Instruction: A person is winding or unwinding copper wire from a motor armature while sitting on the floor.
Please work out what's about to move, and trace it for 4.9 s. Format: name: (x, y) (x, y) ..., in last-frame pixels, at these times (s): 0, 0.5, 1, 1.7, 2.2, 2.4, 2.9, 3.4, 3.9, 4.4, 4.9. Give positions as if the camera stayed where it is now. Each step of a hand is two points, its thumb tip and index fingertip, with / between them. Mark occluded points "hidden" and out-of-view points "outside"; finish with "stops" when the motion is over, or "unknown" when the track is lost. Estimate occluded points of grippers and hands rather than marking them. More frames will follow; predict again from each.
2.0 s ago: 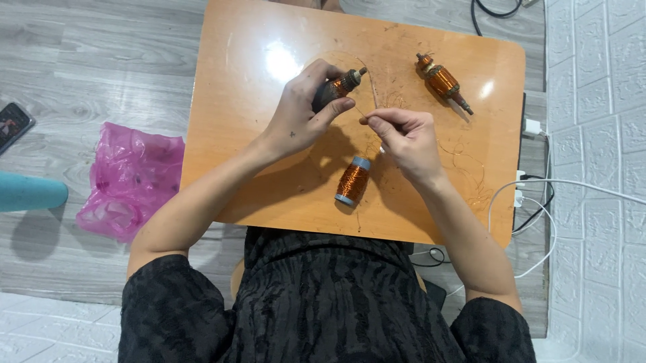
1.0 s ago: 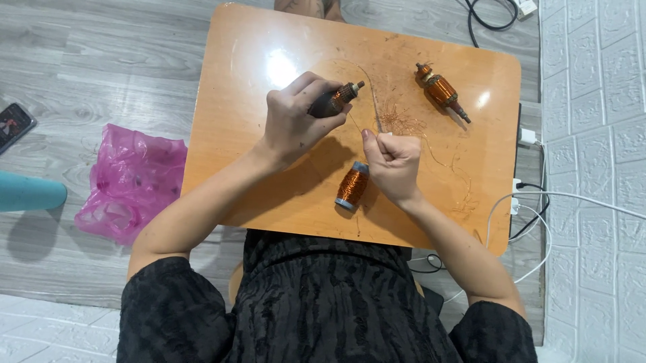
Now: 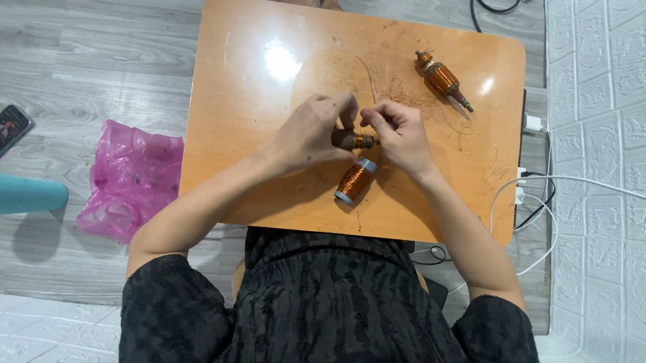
brown motor armature with partial copper windings: (340, 138) (325, 109) (325, 111) (332, 96) (340, 110) (345, 111) (345, 103) (341, 110) (348, 112) (345, 104) (349, 107)
loose tangle of thin copper wire: (424, 104) (409, 107) (413, 109) (410, 106) (423, 105) (427, 102) hidden hidden hidden hidden (381, 99)
left hand: (351, 157)/(351, 118) (336, 122)/(330, 99) (334, 124)/(331, 103) (348, 107)/(334, 82) (356, 118)/(353, 89) (359, 113)/(359, 89) (358, 109)/(355, 82) (360, 118)/(354, 88) (353, 104)/(364, 96) (352, 105)/(368, 82) (356, 108)/(365, 95)
right hand: (365, 110)/(362, 126) (352, 124)/(343, 117) (357, 126)/(347, 110) (364, 121)/(352, 105) (367, 117)/(356, 117) (374, 113)/(367, 104) (371, 114)/(370, 111) (376, 120)/(365, 110) (376, 105)/(379, 108) (367, 114)/(366, 114) (368, 111)/(365, 109)

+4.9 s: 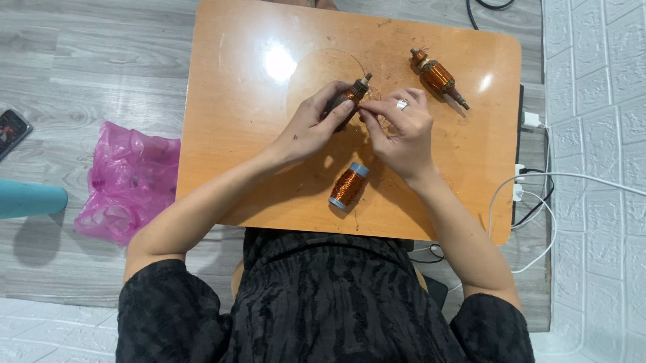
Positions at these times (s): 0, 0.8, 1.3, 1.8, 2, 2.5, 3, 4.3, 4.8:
brown motor armature with partial copper windings: (344, 104) (323, 87) (329, 92) (324, 97) (331, 116) (340, 120) (331, 95) (320, 87) (327, 103)
loose tangle of thin copper wire: (376, 95) (357, 80) (378, 77) (364, 85) (356, 80) (351, 80) (374, 84) (388, 62) (378, 60)
left hand: (351, 104)/(360, 91) (327, 78)/(339, 76) (340, 92)/(349, 85) (342, 101)/(342, 75) (352, 125)/(357, 94) (357, 128)/(360, 101) (340, 101)/(346, 82) (326, 87)/(331, 65) (340, 106)/(345, 83)
right hand: (363, 107)/(359, 105) (359, 117)/(372, 95) (376, 114)/(386, 89) (377, 110)/(382, 103) (369, 117)/(379, 99) (374, 116)/(375, 94) (393, 101)/(384, 98) (402, 104)/(415, 76) (394, 106)/(410, 81)

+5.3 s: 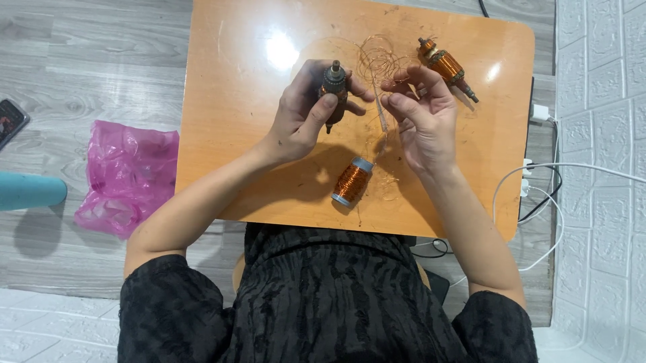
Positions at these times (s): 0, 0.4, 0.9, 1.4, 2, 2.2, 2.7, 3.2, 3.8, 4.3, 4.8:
loose tangle of thin copper wire: (376, 55) (389, 55) (392, 56) (391, 62) (383, 67) (382, 66) (383, 64) (393, 69) (393, 74) (382, 66) (377, 62)
left hand: (335, 97)/(344, 71) (343, 102)/(361, 75) (344, 107)/(358, 84) (343, 109)/(358, 85) (347, 109)/(358, 89) (342, 103)/(356, 78) (342, 107)/(355, 80) (347, 117)/(362, 95) (344, 111)/(356, 88) (349, 108)/(361, 86) (354, 108)/(359, 82)
right hand: (395, 100)/(412, 71) (396, 100)/(411, 69) (383, 105)/(402, 94) (375, 108)/(410, 60) (385, 108)/(409, 61) (376, 109)/(409, 71) (392, 92)/(397, 89) (406, 91)/(434, 74) (416, 87)/(451, 67) (411, 86)/(422, 81) (412, 88)/(420, 70)

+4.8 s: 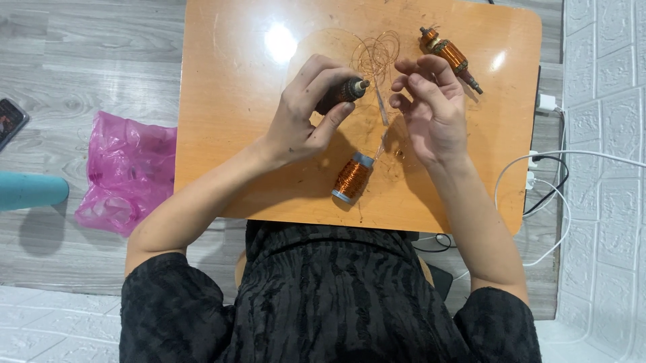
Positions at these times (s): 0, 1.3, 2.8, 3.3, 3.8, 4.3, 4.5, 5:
brown motor armature with partial copper windings: (335, 95) (344, 103) (340, 105) (336, 104) (340, 96) (342, 107) (343, 106) (350, 105)
loose tangle of thin copper wire: (378, 53) (389, 75) (387, 78) (379, 77) (377, 67) (363, 67) (348, 64) (340, 66)
left hand: (354, 102)/(359, 75) (358, 116)/(368, 91) (352, 118)/(360, 94) (342, 111)/(352, 86) (356, 102)/(364, 76) (366, 111)/(367, 85) (360, 108)/(365, 84) (367, 107)/(372, 84)
right hand: (414, 80)/(422, 61) (414, 75)/(409, 73) (415, 80)/(401, 79) (383, 100)/(381, 66) (380, 110)/(382, 72) (349, 116)/(369, 72) (348, 115)/(369, 73) (353, 108)/(367, 82)

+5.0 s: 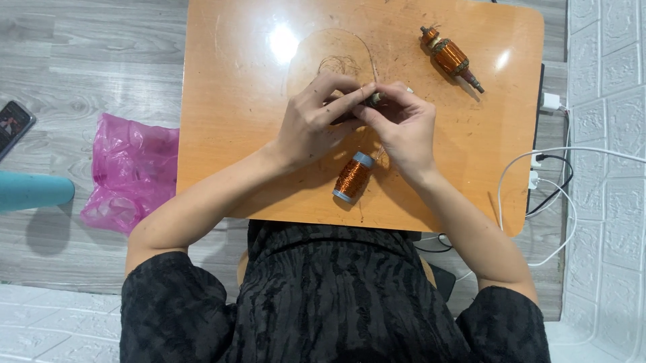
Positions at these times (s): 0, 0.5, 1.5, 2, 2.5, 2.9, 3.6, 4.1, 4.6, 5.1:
brown motor armature with partial copper windings: (348, 107) (373, 89) (423, 72) (429, 66) (447, 50) (467, 24) (410, 11) (397, 19) (427, 35) (447, 44)
loose tangle of thin copper wire: (338, 69) (348, 68) (344, 82) (349, 81) (353, 81) (357, 66) (355, 100) (355, 96) (351, 87) (347, 86)
left hand: (365, 108)/(370, 86) (339, 84)/(337, 85) (348, 95)/(348, 94) (356, 95)/(340, 58) (297, 49)/(303, 63) (316, 35)/(316, 49) (340, 91)/(307, 84) (343, 71)/(341, 75) (339, 78)/(330, 65) (330, 80)/(325, 56)
right hand: (352, 109)/(366, 84) (397, 87)/(406, 65) (460, 64)/(448, 51) (462, 62)/(445, 50) (486, 53)/(465, 48) (510, 29)/(484, 26) (463, 12)/(441, 16) (446, 24)/(425, 24) (476, 40)/(457, 43) (491, 51)/(483, 36)

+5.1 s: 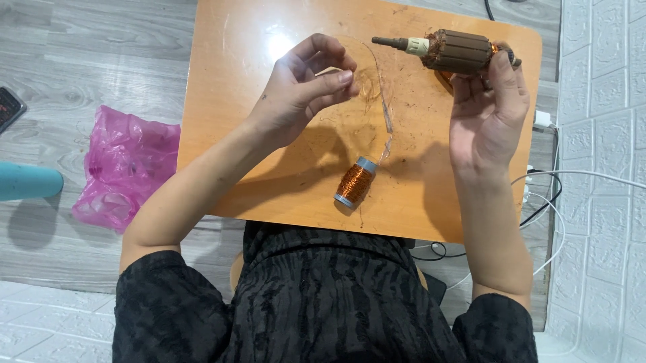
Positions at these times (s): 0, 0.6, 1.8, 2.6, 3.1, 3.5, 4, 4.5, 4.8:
brown motor armature with partial copper windings: (460, 52) (455, 59) (388, 90) (413, 80) (444, 71) (455, 71) (455, 69) (447, 78) (430, 83)
loose tangle of thin copper wire: (360, 88) (353, 81) (358, 69) (361, 72) (360, 79) (365, 82) (364, 85) (363, 95) (362, 101)
left hand: (345, 80)/(340, 56) (344, 71)/(331, 64) (343, 67)/(339, 56) (354, 95)/(338, 80) (345, 81)/(338, 77) (338, 72)/(339, 69) (333, 69)/(340, 69) (360, 94)/(357, 86) (357, 92)/(357, 84)
right hand: (504, 62)/(496, 47) (498, 67)/(490, 53) (427, 87)/(414, 80) (453, 79)/(439, 74) (483, 74)/(464, 69) (494, 73)/(474, 70) (496, 72)/(477, 69) (489, 77)/(470, 69) (472, 82)/(454, 77)

